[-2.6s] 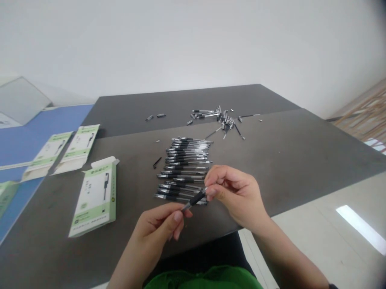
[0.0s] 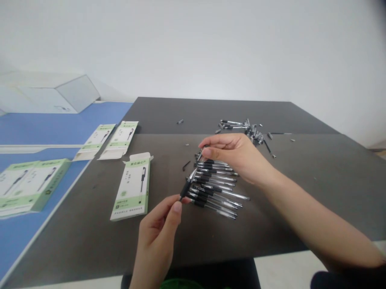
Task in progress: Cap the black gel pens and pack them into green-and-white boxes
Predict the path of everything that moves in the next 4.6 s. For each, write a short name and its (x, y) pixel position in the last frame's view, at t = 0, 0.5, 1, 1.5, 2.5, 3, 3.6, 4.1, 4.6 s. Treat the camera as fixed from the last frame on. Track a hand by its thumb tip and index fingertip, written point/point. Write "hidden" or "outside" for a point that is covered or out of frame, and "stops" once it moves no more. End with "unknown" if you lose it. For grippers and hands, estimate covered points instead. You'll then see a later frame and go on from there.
black gel pen: (185, 191) (193, 199) (205, 200) hidden hidden hidden hidden hidden hidden
clear pen cap with black clip: (200, 157) (201, 183) (219, 181) hidden hidden hidden hidden hidden hidden
black gel pen: hidden hidden hidden hidden hidden (221, 126) (194, 180) (184, 181) (208, 191)
black gel pen: hidden hidden hidden hidden hidden (231, 130) (206, 188) (238, 160) (263, 164)
thin gel ink refill: hidden hidden hidden hidden hidden hidden hidden (228, 148) (234, 143)
left hand: (180, 202)/(184, 201) (188, 207)/(191, 204) (200, 209)/(206, 207) (194, 204)/(196, 192) (211, 204)/(216, 185) (206, 178)/(207, 158) (214, 175)/(221, 173) (193, 176)/(193, 192) (213, 194)/(216, 205)
right hand: (199, 152)/(199, 148) (201, 178)/(200, 175) (206, 201)/(203, 198) (215, 175)/(217, 177) (229, 130)/(229, 127) (227, 134)/(226, 140) (202, 189)/(202, 201) (227, 163)/(232, 172) (238, 150)/(228, 165)

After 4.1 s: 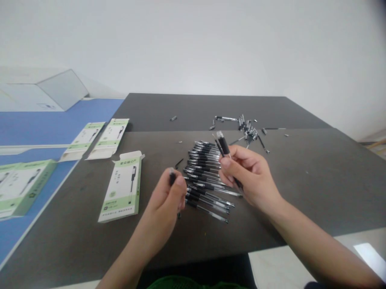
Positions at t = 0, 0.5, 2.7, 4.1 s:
black gel pen: (173, 180) (199, 189) (165, 191) (122, 211)
black gel pen: (228, 157) (251, 161) (248, 129) (218, 219)
thin gel ink refill: (218, 144) (222, 139) (155, 180) (84, 202)
thin gel ink refill: hidden hidden (236, 128) (167, 198)
left hand: (183, 174)/(183, 190) (204, 192)/(208, 204) (184, 189)/(181, 193) (151, 182)/(166, 191)
right hand: (216, 160)/(223, 169) (226, 146)/(217, 163) (238, 132)/(234, 134) (207, 221)/(193, 219)

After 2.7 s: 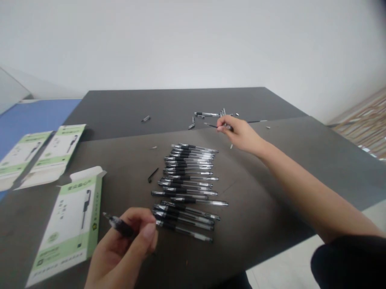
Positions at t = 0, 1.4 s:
black gel pen: (229, 127) (196, 255)
thin gel ink refill: (216, 127) (114, 252)
left hand: (152, 219)/(150, 222) (69, 247)/(98, 255)
right hand: (218, 131)/(215, 134) (182, 261)/(164, 262)

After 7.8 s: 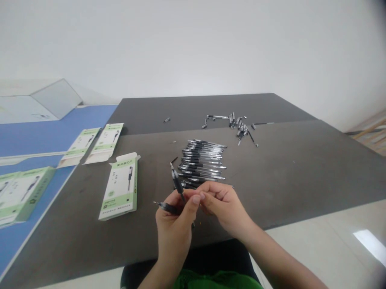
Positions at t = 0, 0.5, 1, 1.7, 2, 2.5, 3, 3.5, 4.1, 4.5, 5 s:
black gel pen: (169, 209) (173, 227) (176, 224) (174, 219) (171, 216) (176, 215) (175, 217) (177, 216) (178, 208) (180, 206) (183, 206)
black gel pen: (179, 187) (194, 206) (198, 207) (195, 202) (193, 200) (194, 199) (196, 200) (192, 192) (187, 183) (190, 181) (191, 180)
thin gel ink refill: (172, 166) (204, 188) hidden hidden hidden hidden hidden hidden hidden hidden hidden
silver cone pen tip: (211, 181) (215, 184) (208, 195) (203, 188) (200, 185) (202, 184) (202, 190) (198, 179) (194, 170) (197, 169) (198, 167)
silver cone pen tip: hidden hidden hidden hidden hidden hidden hidden hidden hidden (209, 189) (191, 201)
left hand: (197, 194)/(199, 197) (191, 216)/(200, 213) (199, 214)/(205, 226) (195, 209)/(201, 226) (193, 206)/(199, 223) (195, 205)/(199, 224) (195, 207)/(201, 226) (191, 201)/(193, 219) (185, 196)/(183, 212) (188, 196)/(190, 206) (185, 203)/(190, 207)
right hand: (196, 192)/(195, 201) (217, 180)/(213, 186) (207, 192)/(212, 199) (197, 194)/(197, 192) (196, 193)/(198, 187) (195, 190)/(197, 191) (200, 186)/(203, 189) (201, 175)/(199, 178) (212, 196)/(202, 202) (208, 191)/(211, 193) (187, 203)/(193, 207)

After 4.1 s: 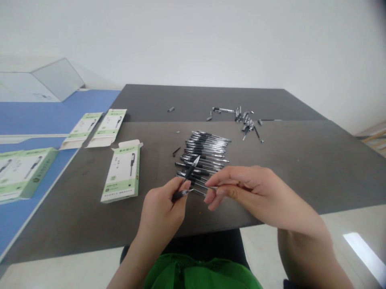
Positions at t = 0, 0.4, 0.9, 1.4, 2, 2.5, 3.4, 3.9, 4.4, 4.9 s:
black gel pen: (179, 196) (181, 195) (184, 194) (184, 193) (180, 192) (178, 187) (155, 178) (155, 182) (155, 186) (176, 197)
black gel pen: (189, 173) (192, 171) (194, 170) (197, 165) (190, 170) (185, 168) (166, 158) (168, 161) (170, 164) (195, 175)
clear pen cap with black clip: (211, 113) (211, 113) (211, 113) (211, 113) (211, 113) (211, 113) (211, 113) (211, 113) (212, 103) (213, 131)
clear pen cap with black clip: (209, 119) (209, 119) (209, 119) (209, 119) (209, 119) (209, 119) (209, 118) (215, 109) hidden hidden
silver cone pen tip: (197, 161) (200, 159) (201, 158) (202, 157) (197, 159) (192, 156) (171, 146) (173, 148) (175, 151) (203, 161)
silver cone pen tip: hidden (214, 178) (194, 190) (196, 186) (191, 183) (186, 180) (158, 174) (157, 179) (156, 185) (178, 195)
left hand: (186, 185)/(183, 200) (190, 186)/(191, 195) (186, 192)/(190, 196) (186, 192)/(192, 195) (181, 189)/(186, 192) (178, 186)/(184, 186) (167, 164)/(169, 177) unknown
right hand: (216, 186)/(205, 191) (213, 180)/(217, 181) (190, 191)/(195, 195) (187, 194)/(194, 189) (186, 184)/(194, 191) (181, 185)/(185, 181) (211, 118)/(207, 118) (215, 108)/(214, 107) (211, 97)/(209, 109) (212, 128)/(211, 135)

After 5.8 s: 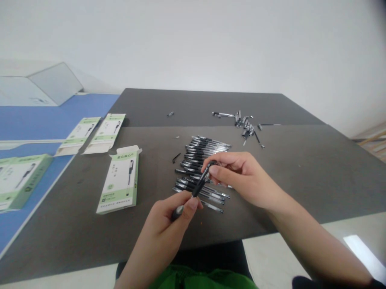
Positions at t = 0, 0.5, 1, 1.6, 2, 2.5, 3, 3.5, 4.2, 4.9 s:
black gel pen: (177, 212) (180, 202) (181, 203) (186, 202) (190, 207) (217, 209) (303, 196) (275, 178) (227, 177) (223, 186)
black gel pen: (198, 187) (192, 183) (190, 182) (194, 180) (197, 181) (213, 192) (322, 176) (277, 161) (231, 174) (242, 184)
clear pen cap with black clip: (208, 169) (200, 172) (200, 169) (202, 168) (205, 170) (238, 164) (276, 156) (321, 147) stops
clear pen cap with black clip: hidden (227, 160) (204, 202) (201, 203) (200, 208) (236, 210) (344, 184) (285, 159) (263, 169) (234, 182)
silver cone pen tip: hidden hidden hidden hidden hidden hidden (349, 163) (284, 146) (227, 164) (259, 167)
silver cone pen tip: (180, 210) (186, 198) (192, 197) (197, 200) hidden hidden hidden hidden hidden hidden
left hand: (198, 196)/(199, 215) (190, 193)/(187, 211) (183, 198)/(184, 206) (180, 200)/(186, 199) (179, 200)/(182, 202) (207, 203)/(213, 201) (260, 222)/(264, 191) (225, 180)/(231, 174) (239, 177)/(237, 168) (239, 188)/(233, 198)
right hand: (204, 170)/(201, 177) (224, 172)/(209, 142) (213, 201)/(201, 205) (209, 199)/(214, 206) (204, 207)/(204, 213) (207, 212)/(210, 188) (301, 165)/(293, 178) (263, 159)/(263, 168) (220, 205)/(226, 169) (255, 171)/(246, 171)

